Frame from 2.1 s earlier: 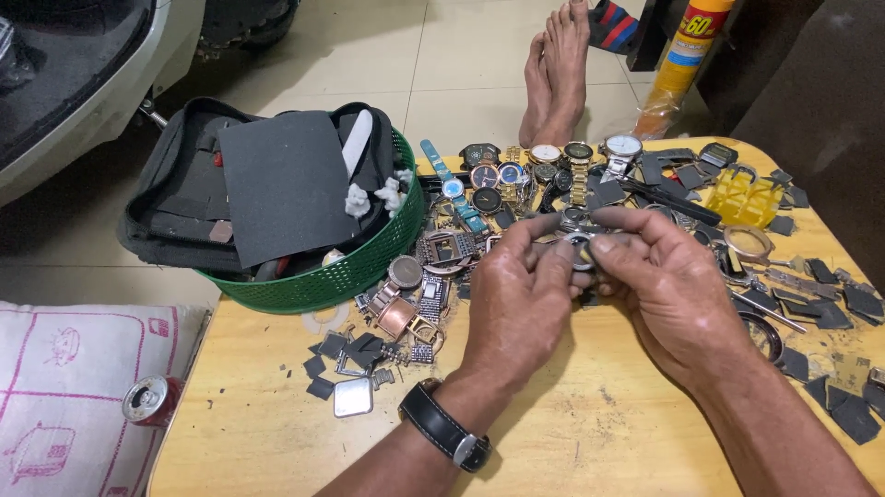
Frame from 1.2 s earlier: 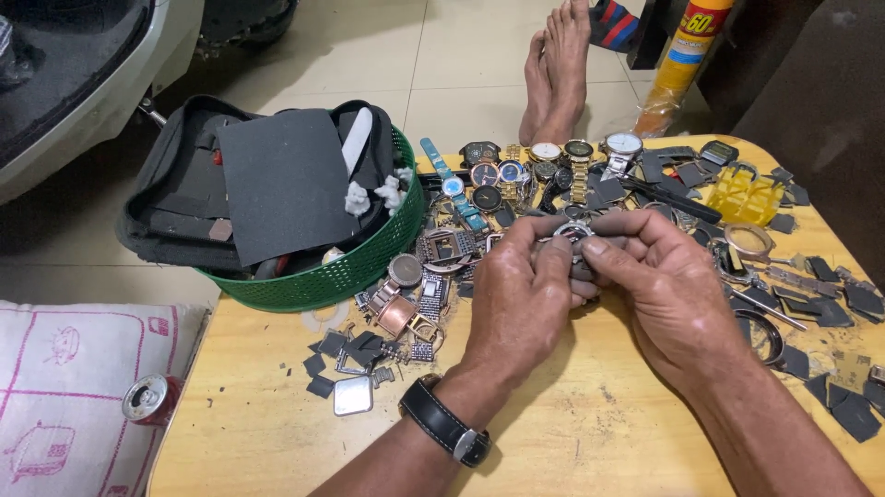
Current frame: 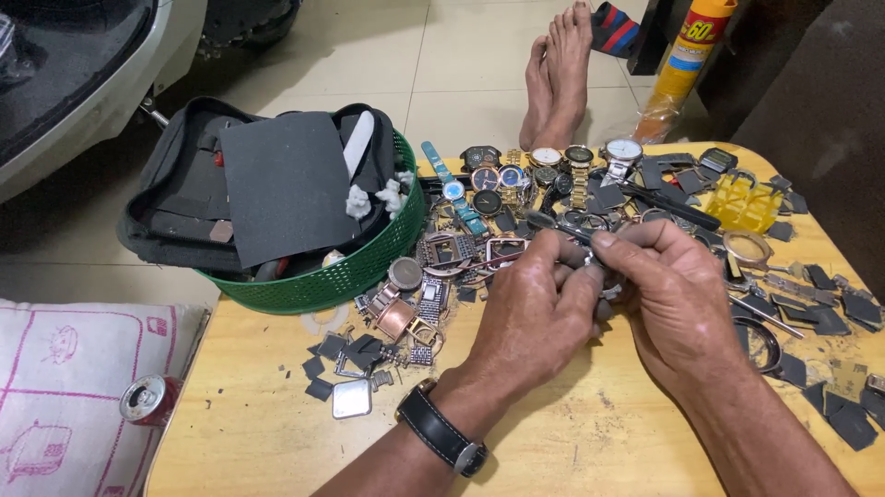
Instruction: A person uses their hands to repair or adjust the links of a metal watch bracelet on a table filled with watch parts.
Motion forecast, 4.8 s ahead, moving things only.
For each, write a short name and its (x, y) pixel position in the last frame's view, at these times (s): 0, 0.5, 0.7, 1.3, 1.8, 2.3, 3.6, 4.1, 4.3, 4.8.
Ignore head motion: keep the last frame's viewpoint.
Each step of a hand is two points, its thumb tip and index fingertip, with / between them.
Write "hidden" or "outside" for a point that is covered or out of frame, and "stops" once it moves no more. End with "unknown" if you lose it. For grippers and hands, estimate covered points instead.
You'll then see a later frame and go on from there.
silver metal watch case: (597, 271) (607, 275) (586, 261) (600, 269) (606, 276) (591, 262) (611, 289) (593, 271) (608, 277) (608, 270)
left hand: (593, 278)/(590, 269) (604, 281)/(598, 263) (579, 263)/(576, 252) (607, 276)/(599, 262) (608, 287)/(609, 266) (593, 259)/(580, 252) (595, 287)/(598, 287) (583, 276)/(581, 256) (596, 276)/(598, 274) (599, 271)/(601, 264)
right hand: (609, 245)/(614, 244) (623, 243)/(616, 229) (612, 255)/(606, 233) (618, 237)/(625, 230) (616, 239)/(615, 230) (611, 242)/(616, 229) (614, 245)/(618, 232) (613, 250)/(612, 241) (620, 246)/(615, 238) (630, 247)/(619, 235)

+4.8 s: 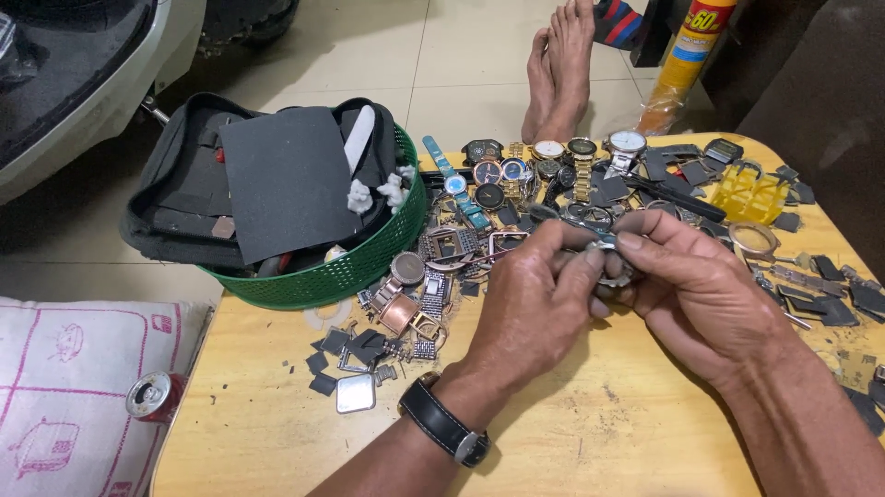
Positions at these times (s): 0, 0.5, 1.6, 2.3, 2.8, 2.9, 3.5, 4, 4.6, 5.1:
silver metal watch case: (608, 262) (585, 250) (589, 246) (579, 240) (598, 267) (604, 270) (606, 257) (593, 260) (594, 257) (601, 266)
left hand: (599, 263)/(601, 256) (576, 246)/(578, 242) (593, 265)/(595, 255) (565, 249)/(562, 276) (583, 274)/(578, 297) (583, 275)/(581, 302) (590, 260)/(594, 273) (585, 260)/(588, 271) (583, 268)/(597, 267) (587, 269)/(594, 270)
right hand: (631, 239)/(619, 227) (611, 245)/(611, 218) (619, 236)/(617, 216) (621, 224)/(616, 238) (613, 243)/(606, 225) (618, 242)/(612, 226) (627, 233)/(613, 217) (612, 245)/(609, 230) (618, 235)/(616, 223) (616, 234)/(615, 228)

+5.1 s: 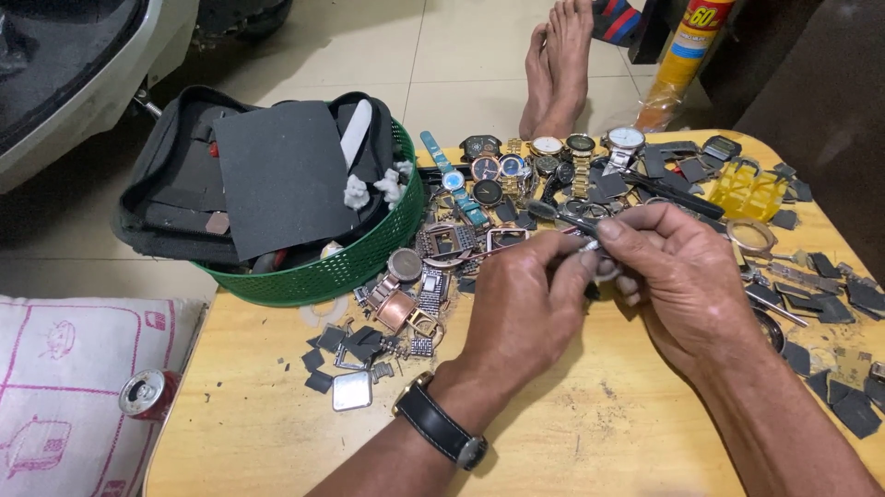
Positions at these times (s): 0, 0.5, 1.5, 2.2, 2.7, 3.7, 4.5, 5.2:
silver metal watch case: (600, 261) (611, 257) (599, 261) (604, 264) (599, 264) (583, 253) stops
left hand: (587, 264)/(594, 264) (592, 268)/(597, 267) (584, 269)/(601, 267) (587, 266)/(600, 263) (583, 265)/(586, 257) (577, 260)/(563, 204) (576, 261)/(574, 260) (570, 261)/(564, 271)
right hand: (615, 228)/(615, 223) (629, 219)/(623, 208) (603, 232)/(604, 225) (607, 226)/(609, 222) (606, 226)/(605, 220) (595, 236)/(595, 220) (593, 231)/(598, 247) (599, 243)/(594, 241)

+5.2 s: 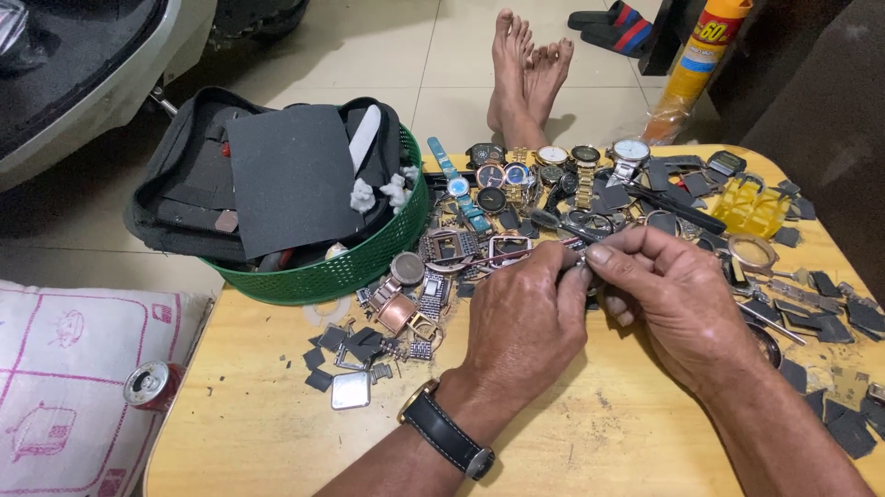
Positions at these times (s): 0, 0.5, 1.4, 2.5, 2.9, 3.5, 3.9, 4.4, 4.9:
silver metal watch case: (588, 266) (597, 273) (605, 275) (602, 266) (590, 273) (597, 282) (599, 281) (592, 274) (585, 269)
left hand: (576, 275)/(570, 284) (584, 278)/(582, 281) (592, 294)/(595, 283) (588, 276)/(582, 279) (579, 271)/(585, 269) (585, 284)/(604, 267) (588, 279)/(605, 269) (579, 271)/(595, 279) (576, 262)/(588, 271)
right hand: (606, 258)/(601, 255) (611, 246)/(601, 243) (616, 251)/(607, 249) (645, 230)/(631, 219) (617, 259)/(602, 249) (611, 256)/(598, 243) (614, 248)/(604, 240) (611, 249)/(602, 236) (605, 247)/(601, 237)

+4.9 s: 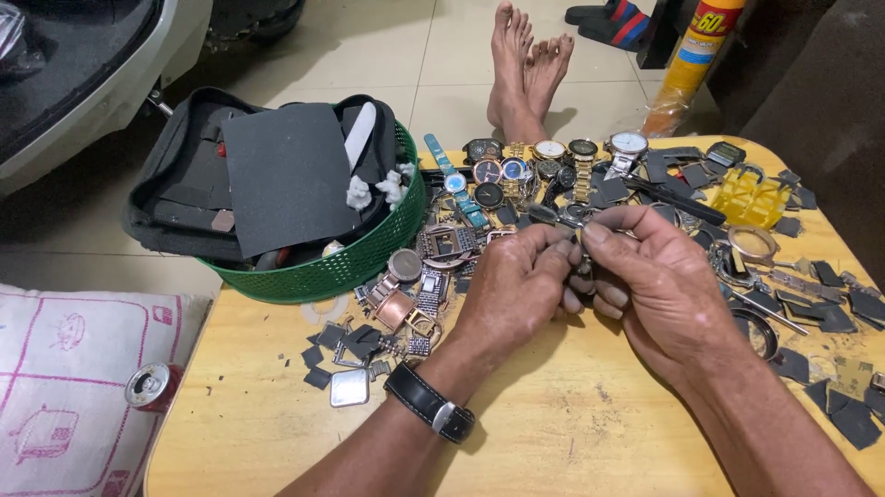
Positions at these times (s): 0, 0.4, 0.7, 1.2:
left hand: (571, 251)/(584, 260) (566, 252)/(582, 255) (569, 258)/(584, 260) (557, 246)/(571, 248)

